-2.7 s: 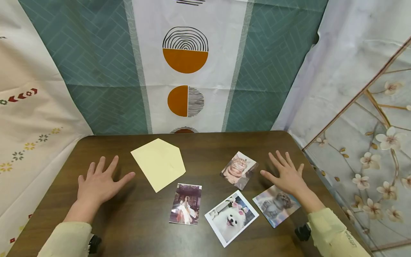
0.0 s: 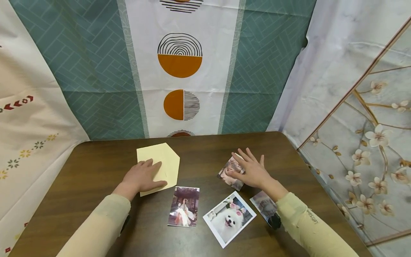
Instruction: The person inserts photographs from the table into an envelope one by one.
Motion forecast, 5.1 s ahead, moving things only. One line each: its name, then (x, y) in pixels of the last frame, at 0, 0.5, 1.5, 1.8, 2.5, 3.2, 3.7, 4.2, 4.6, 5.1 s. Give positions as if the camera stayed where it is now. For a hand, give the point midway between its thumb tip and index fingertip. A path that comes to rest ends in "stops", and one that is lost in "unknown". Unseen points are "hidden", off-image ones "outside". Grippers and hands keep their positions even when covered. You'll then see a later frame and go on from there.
left hand: (161, 173) (157, 174) (158, 171) (157, 171) (154, 170) stops

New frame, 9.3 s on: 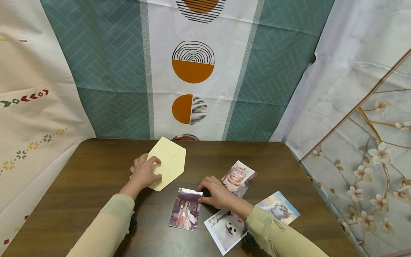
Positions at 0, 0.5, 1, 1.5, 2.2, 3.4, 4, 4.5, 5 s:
pale yellow envelope: (165, 162) (164, 161) (160, 164) (159, 162) (165, 160) (165, 171) (170, 164) (174, 161) (175, 159)
photo of woman in gown: (186, 208) (187, 210) (189, 208) (191, 202) (195, 192) (195, 188) (193, 181) (192, 172) (190, 167)
left hand: (157, 171) (157, 171) (155, 170) (154, 167) (158, 166) (159, 178) (164, 171) (169, 169) (173, 168)
right hand: (196, 197) (195, 196) (197, 195) (200, 188) (204, 176) (205, 172) (202, 165) (202, 158) (200, 154)

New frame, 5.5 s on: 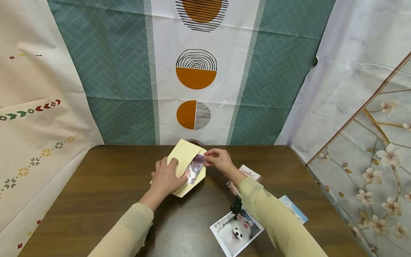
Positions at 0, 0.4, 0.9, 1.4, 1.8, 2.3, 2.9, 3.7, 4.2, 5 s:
photo of woman in gown: (195, 169) (194, 169) (195, 167) (195, 166) (194, 166) (193, 166) (194, 164) (194, 165) (193, 164) (189, 162)
right hand: (202, 157) (201, 156) (201, 154) (200, 153) (201, 153) (200, 153) (200, 153) (198, 154) (200, 155) (222, 161)

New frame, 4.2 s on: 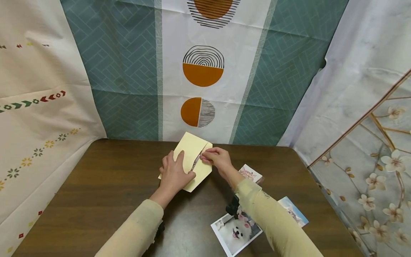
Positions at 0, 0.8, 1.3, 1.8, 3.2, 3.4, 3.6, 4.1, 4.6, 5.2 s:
photo of orange cat: (250, 174) (250, 174) (250, 174) (250, 174) (248, 181) (249, 180) (250, 179) (251, 179) (249, 169) (242, 169)
right hand: (203, 153) (226, 160) (248, 166) (259, 173) (257, 177) (256, 177) (256, 177) (255, 176) (257, 165) (247, 163)

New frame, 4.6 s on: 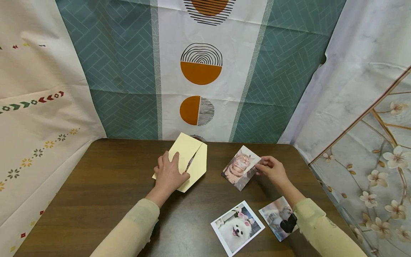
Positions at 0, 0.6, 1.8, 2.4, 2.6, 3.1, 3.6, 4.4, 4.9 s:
pale yellow envelope: (185, 160) (185, 160) (189, 156) (189, 156) (189, 156) (190, 156) stops
photo of orange cat: (241, 168) (232, 168) (208, 174) (207, 173) (209, 172) (208, 173) (206, 168) (204, 164) (204, 164)
left hand: (180, 163) (181, 163) (186, 161) (186, 161) (185, 161) (186, 161) stops
right hand: (256, 164) (246, 162) (220, 165) (218, 163) (221, 162) (219, 163) (217, 158) (214, 153) (210, 151)

